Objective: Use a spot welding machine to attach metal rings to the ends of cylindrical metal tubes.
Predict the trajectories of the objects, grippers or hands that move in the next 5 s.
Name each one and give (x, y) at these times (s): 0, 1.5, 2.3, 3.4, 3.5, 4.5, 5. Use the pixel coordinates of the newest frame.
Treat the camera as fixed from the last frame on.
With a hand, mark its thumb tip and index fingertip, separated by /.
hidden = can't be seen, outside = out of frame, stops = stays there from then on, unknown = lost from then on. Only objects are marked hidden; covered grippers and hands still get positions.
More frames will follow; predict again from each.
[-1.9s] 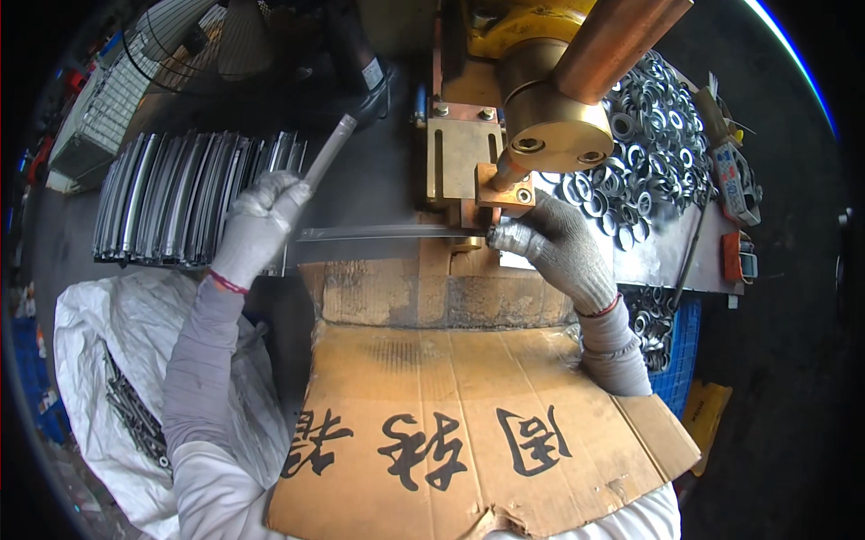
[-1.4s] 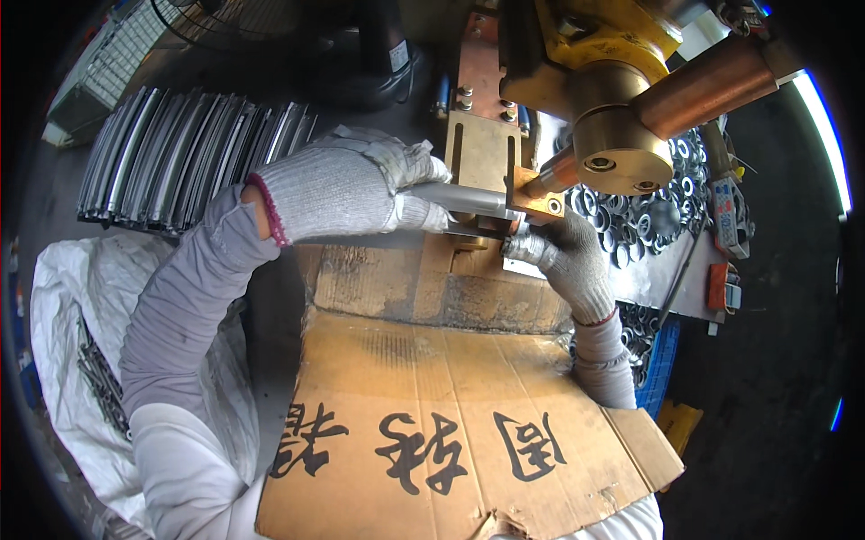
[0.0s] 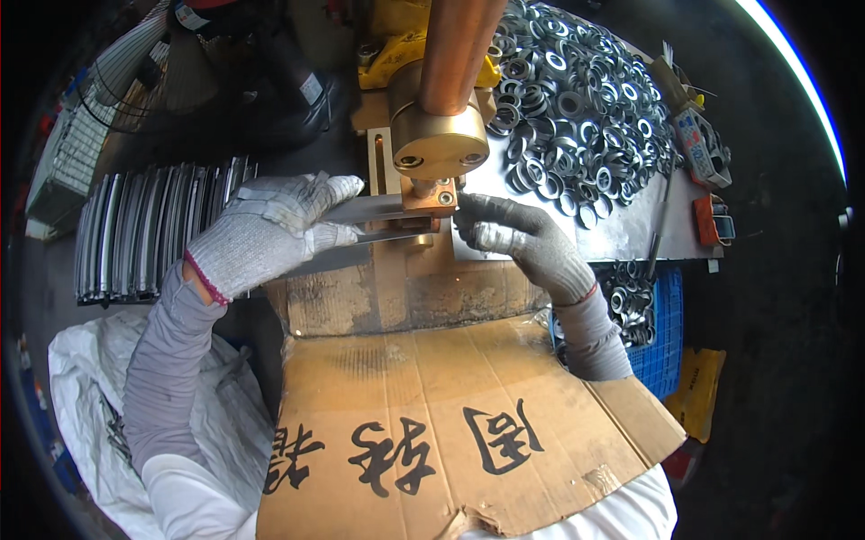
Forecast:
long narrow metal strip: (376, 238) hidden hidden hidden hidden (400, 222) (380, 234)
long narrow metal strip: (359, 209) (397, 218) (395, 217) (392, 217) (395, 216) (372, 202) (374, 207)
metal ring: hidden (500, 219) (479, 214) (445, 218) stops
left hand: (344, 241)/(348, 186) (377, 228)/(371, 184) (363, 222)/(367, 184) (355, 212)/(363, 192) (354, 212)/(363, 193) (384, 235)/(363, 196) (372, 254)/(355, 186)
right hand: (472, 240)/(462, 206) (512, 222)/(514, 202) (477, 240)/(478, 207) (441, 233)/(437, 182) (443, 232)/(439, 181) (436, 242)/(440, 178) (447, 241)/(448, 179)

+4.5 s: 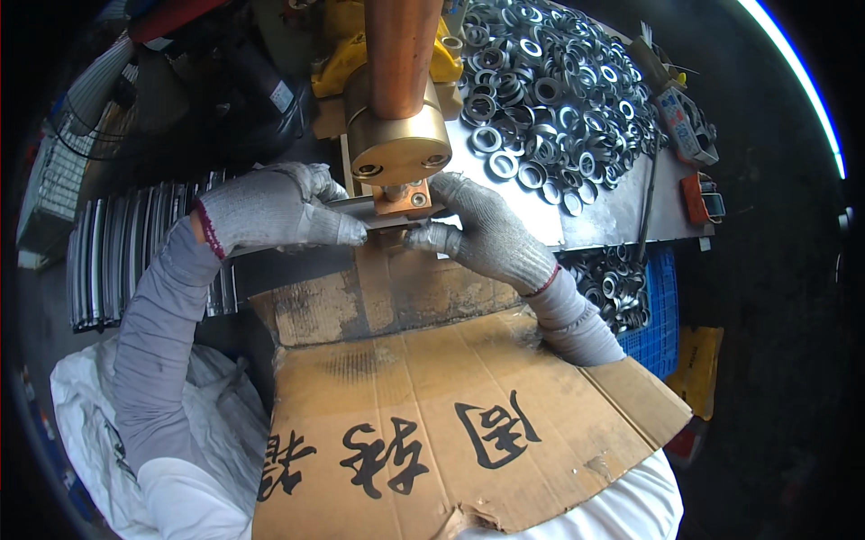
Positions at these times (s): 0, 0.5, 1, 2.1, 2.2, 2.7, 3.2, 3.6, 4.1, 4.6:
long narrow metal strip: (376, 227) (358, 241) (360, 241) (166, 337) (75, 436) hidden hidden hidden hidden hidden
long narrow metal strip: (346, 209) (350, 213) (353, 221) (167, 331) (71, 432) hidden hidden hidden hidden hidden
metal ring: (423, 222) (423, 223) (424, 226) (175, 285) hidden hidden hidden hidden hidden hidden
long narrow metal strip: hidden hidden hidden (225, 243) (225, 243) (225, 221) (278, 241) (263, 214) (261, 181) (320, 209)
metal ring: hidden hidden hidden (486, 213) (479, 214) (471, 209) (472, 207) (466, 208) (476, 208) (473, 214)
left hand: (359, 242)/(339, 203) (351, 261)/(330, 193) (352, 263)/(334, 198) (202, 368)/(163, 339) (107, 433)/(80, 434) (257, 260)/(252, 244) (282, 267)/(269, 243) (264, 233)/(247, 226) (250, 214)/(247, 194) (327, 235)/(320, 181)
right hand: (412, 245)/(413, 178) (424, 243)/(422, 179) (432, 229)/(428, 173) (486, 232)/(477, 199) (483, 234)/(477, 199) (471, 227)/(473, 196) (467, 227)/(476, 201) (460, 222)/(471, 204) (479, 229)/(482, 186) (486, 231)/(476, 207)

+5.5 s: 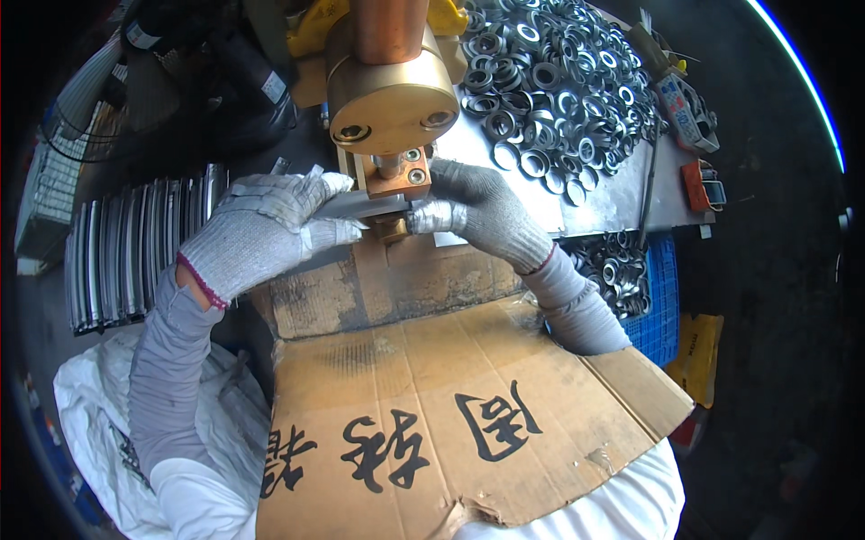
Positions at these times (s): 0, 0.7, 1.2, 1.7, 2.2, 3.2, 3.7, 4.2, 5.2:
long narrow metal strip: (343, 207) (342, 208) (334, 207) (346, 242) (313, 244) (375, 226) (343, 235) (341, 236) hidden
long narrow metal strip: (278, 170) (278, 170) (278, 170) (278, 170) (244, 194) (324, 217) (318, 213) (324, 212) (329, 199)
left hand: (351, 233)/(337, 187) (356, 233)/(331, 183) (345, 232)/(319, 187) (317, 253)/(323, 220) (245, 211)/(241, 203) (353, 238)/(327, 194) (317, 241)/(311, 181) (317, 244)/(316, 185) (339, 214)/(331, 195)
right hand: (417, 228)/(407, 166) (409, 230)/(406, 171) (408, 230)/(410, 167) (417, 227)/(418, 183) (412, 228)/(407, 176) (417, 235)/(416, 189) (429, 245)/(422, 187) (465, 207)/(453, 184) (474, 170)/(468, 150)

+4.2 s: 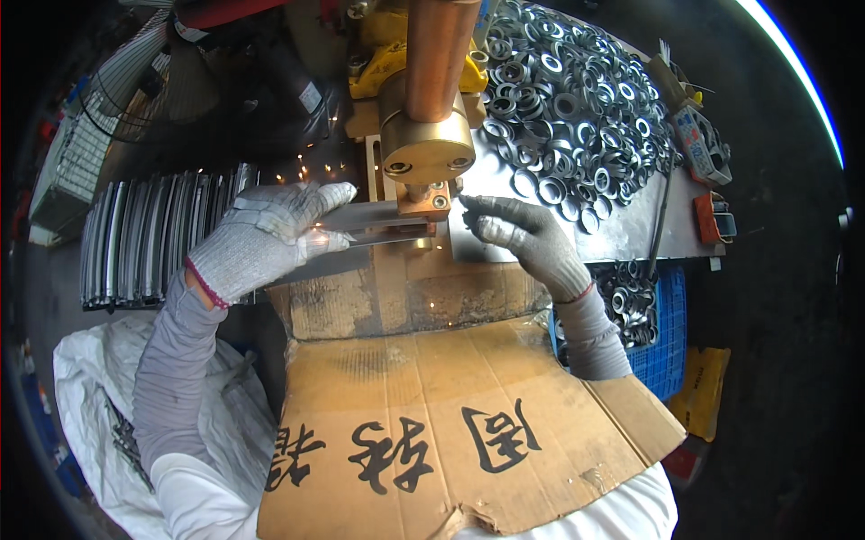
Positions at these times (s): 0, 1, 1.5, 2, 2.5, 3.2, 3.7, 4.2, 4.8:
long narrow metal strip: (354, 216) (359, 205) (403, 220) (400, 221) (402, 219) (408, 218) (408, 218) (378, 206) (385, 223)
metal ring: hidden (490, 189) (498, 221) (491, 216) (486, 220) (444, 223) stops
left hand: (341, 247)/(345, 192) (364, 222)/(358, 204) (383, 234)/(373, 201) (374, 225)/(373, 196) (372, 213)/(376, 201) (375, 214)/(371, 214) (372, 209)/(369, 210) (378, 234)/(358, 198) (376, 249)/(358, 193)
right hand: (482, 225)/(473, 203) (494, 191)/(489, 172) (517, 220)/(514, 196) (489, 231)/(485, 199) (494, 236)/(495, 217) (437, 245)/(437, 190) (445, 245)/(435, 189) (434, 246)/(438, 184) (441, 242)/(445, 178)

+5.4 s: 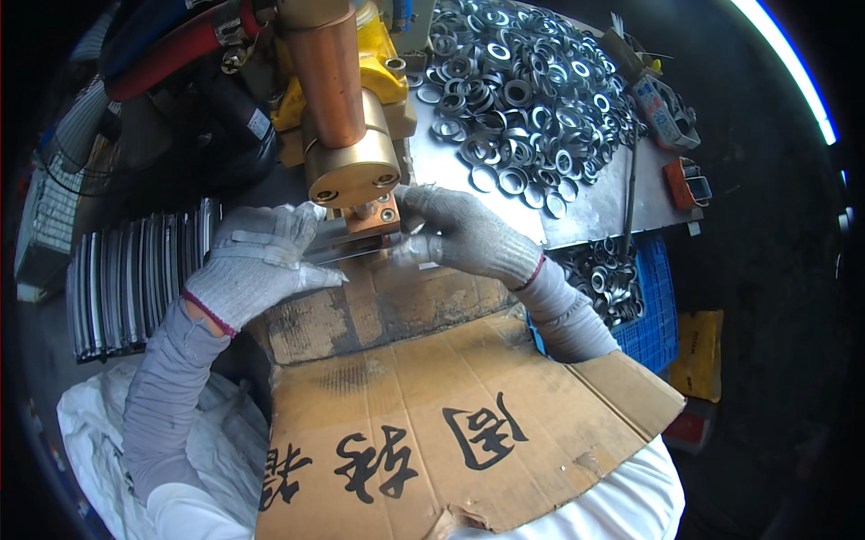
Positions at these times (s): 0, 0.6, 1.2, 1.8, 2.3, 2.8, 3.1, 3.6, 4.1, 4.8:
long narrow metal strip: (335, 236) (316, 235) (205, 363) hidden hidden hidden hidden hidden hidden hidden
metal ring: (395, 240) (391, 238) (222, 321) hidden hidden hidden hidden hidden hidden hidden
long narrow metal strip: hidden hidden (218, 259) (209, 251) (272, 253) (272, 254) (275, 230) (302, 233) (333, 241) (337, 239)
metal ring: hidden (466, 195) (452, 195) (467, 205) (466, 207) (469, 207) (463, 207) (469, 217) (463, 223) (399, 231)
left hand: (331, 276)/(308, 222) (300, 267)/(295, 216) (213, 393)/(176, 366) (227, 272)/(214, 259) (261, 273)/(232, 250) (280, 277)/(263, 255) (272, 252)/(267, 245) (319, 256)/(307, 200) (339, 268)/(325, 218) (343, 262)/(324, 217)
right hand: (402, 253)/(396, 196) (464, 210)/(461, 183) (448, 207)/(457, 180) (478, 202)/(475, 188) (480, 205)/(480, 188) (482, 207)/(481, 188) (465, 199)/(473, 177) (491, 204)/(484, 196) (469, 229)/(470, 198) (401, 248)/(397, 192)

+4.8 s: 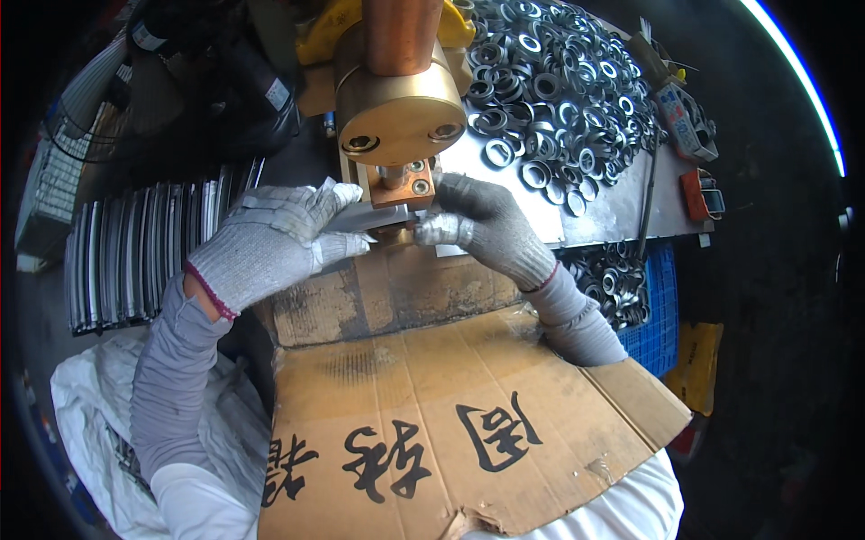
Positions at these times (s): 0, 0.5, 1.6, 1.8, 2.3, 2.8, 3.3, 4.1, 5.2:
long narrow metal strip: (354, 220) (354, 220) (354, 253) (311, 262) (312, 259) (313, 257) (314, 251) (388, 235) (374, 293)
metal ring: (420, 216) hidden (418, 225) (411, 228) (413, 227) (411, 227) (412, 230) (420, 217) (450, 312)
long narrow metal strip: (253, 182) (253, 182) (253, 182) (234, 212) (245, 218) (235, 214) (245, 199) (323, 226) (371, 289)
left hand: (360, 245)/(340, 196) (363, 245)/(339, 194) (333, 273)/(328, 247) (258, 235)/(241, 219) (273, 251)/(252, 221) (248, 227)/(235, 222) (251, 224)/(254, 189) (362, 245)/(349, 195) (339, 299)/(372, 237)
right hand: (422, 234)/(420, 176) (414, 243)/(411, 187) (421, 238)/(418, 191) (411, 237)/(407, 195) (414, 236)/(410, 196) (414, 237)/(409, 191) (413, 239)/(411, 181) (419, 244)/(413, 199) (404, 287)/(401, 279)

